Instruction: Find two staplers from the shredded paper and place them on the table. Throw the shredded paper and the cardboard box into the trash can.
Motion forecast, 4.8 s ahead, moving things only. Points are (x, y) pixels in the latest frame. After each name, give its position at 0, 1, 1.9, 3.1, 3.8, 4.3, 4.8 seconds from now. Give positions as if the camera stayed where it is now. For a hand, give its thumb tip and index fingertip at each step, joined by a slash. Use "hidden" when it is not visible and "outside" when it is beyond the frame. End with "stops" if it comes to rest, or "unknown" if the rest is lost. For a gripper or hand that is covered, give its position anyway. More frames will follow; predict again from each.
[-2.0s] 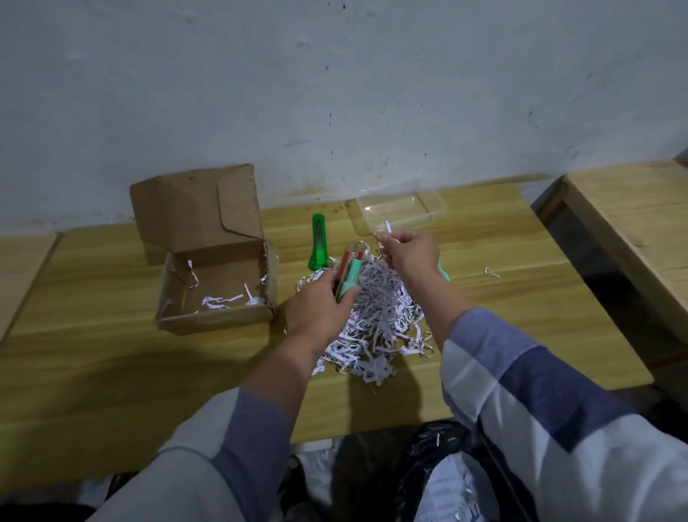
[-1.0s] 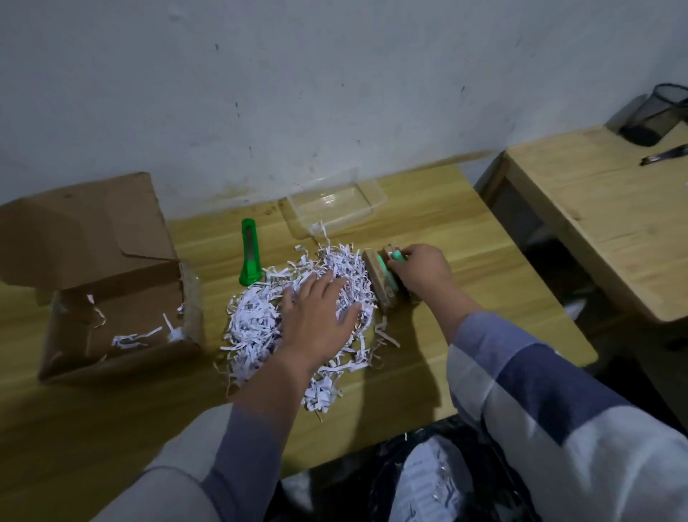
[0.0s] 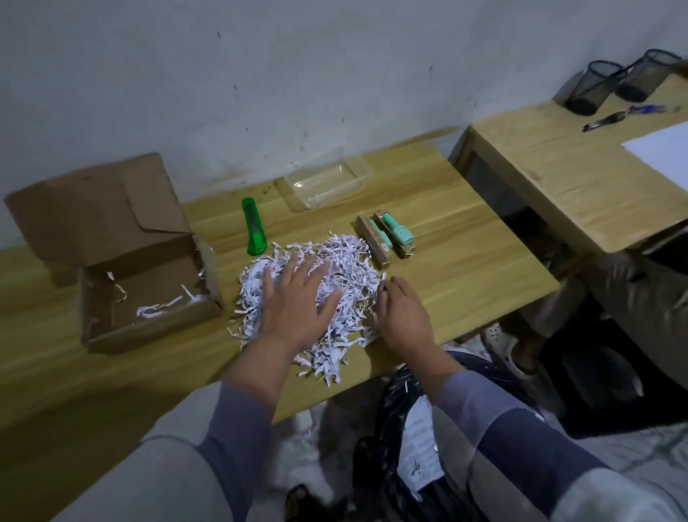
pile of shredded paper: (317, 301) (305, 301) (468, 266) (434, 434) (427, 445) stops
left hand: (340, 286)/(328, 259) (287, 319)/(289, 273) (454, 310)/(460, 252) (442, 456)/(439, 423) (414, 381)/(416, 363) (259, 360)/(238, 333) (301, 318)/(284, 290)
right hand: (384, 294)/(386, 282) (308, 287)/(310, 270) (505, 289)/(506, 256) (457, 448)/(453, 434) (458, 357)/(437, 346) (313, 343)/(319, 299) (328, 267)/(333, 251)

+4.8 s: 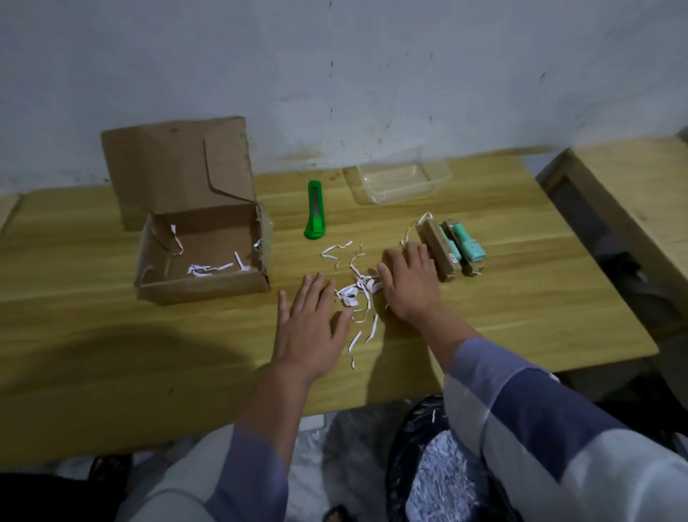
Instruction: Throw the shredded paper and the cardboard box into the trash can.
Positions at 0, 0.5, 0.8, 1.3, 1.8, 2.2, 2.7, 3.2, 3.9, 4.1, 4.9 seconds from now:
small bunch of paper shreds: (359, 293) (347, 282) (354, 302) (377, 307) (372, 288) (365, 303) (487, 333) (544, 445) hidden hidden hidden
left hand: (347, 309)/(333, 277) (326, 308)/(319, 278) (311, 308)/(306, 282) (318, 312)/(308, 286) (324, 314)/(311, 286) (327, 316)/(312, 287) (423, 327)/(413, 296) (492, 341)/(479, 308) (494, 343)/(480, 309) (495, 342)/(481, 309) (455, 346)/(454, 320)
right hand: (383, 263)/(390, 249) (356, 264)/(353, 257) (318, 267)/(320, 250) (385, 303)/(380, 287) (345, 300)/(365, 253) (365, 303)/(374, 303) (497, 340)/(498, 339) (551, 457)/(555, 449) (549, 464)/(551, 488) (540, 493)/(541, 481) (551, 397)/(544, 379)

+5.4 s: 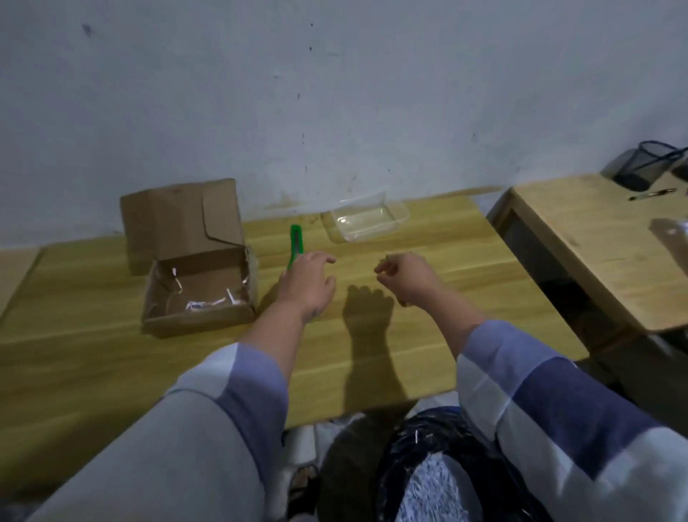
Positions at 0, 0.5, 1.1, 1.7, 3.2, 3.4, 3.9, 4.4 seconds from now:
open cardboard box: (196, 269) (196, 269) (196, 269) (196, 269) (212, 268) (219, 269) (225, 263) (294, 258)
tiny paper scrap: hidden (355, 232) (366, 217) (488, 376) hidden hidden hidden hidden
left hand: (333, 274)/(335, 258) (350, 229)/(336, 202) (350, 224)/(336, 197) (415, 363)/(403, 332) (158, 288)/(145, 266) (156, 285)/(142, 270) (148, 278)/(147, 263) (224, 275)/(223, 248)
right hand: (379, 275)/(376, 272) (354, 225)/(358, 224) (367, 211)/(369, 213) (497, 377)/(502, 386) (245, 279)/(255, 267) (240, 274)/(255, 255) (251, 271)/(256, 251) (328, 280)/(336, 255)

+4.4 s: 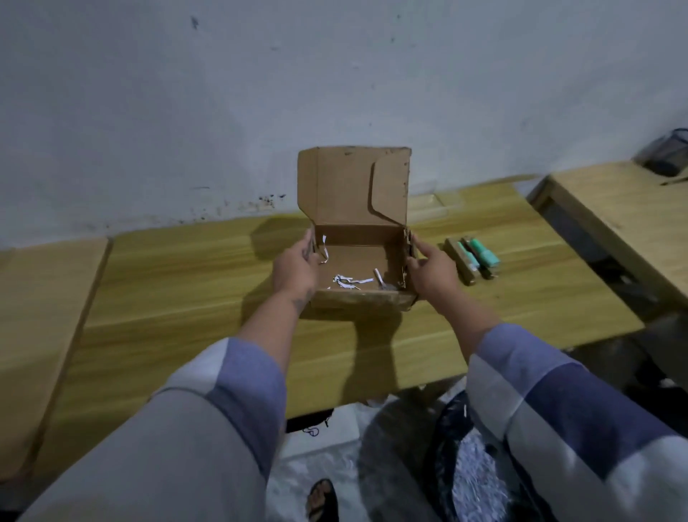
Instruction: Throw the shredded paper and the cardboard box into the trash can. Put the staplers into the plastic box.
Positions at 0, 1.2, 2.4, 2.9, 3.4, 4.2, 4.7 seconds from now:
mint green stapler in cardboard sleeve: (482, 256) (482, 256) (482, 256) (482, 256) (477, 251) (463, 197) (405, 200)
mint green stapler in cardboard sleeve: (462, 260) (462, 260) (462, 260) (462, 260) (460, 258) (452, 200) (406, 211)
open cardboard box: (359, 241) (503, 478) (481, 476) (481, 476) (481, 476) hidden hidden
left hand: (315, 254)/(309, 230) (497, 483)/(489, 461) (556, 423)/(554, 417) (454, 291)/(454, 286) (406, 236)/(403, 227) (415, 205)/(388, 185) (410, 207)/(388, 190)
right hand: (410, 258)/(413, 236) (566, 512)/(559, 495) (613, 435)/(595, 426) (529, 297)/(523, 291) (471, 256)/(478, 247) (455, 206)/(463, 183) (413, 211)/(400, 192)

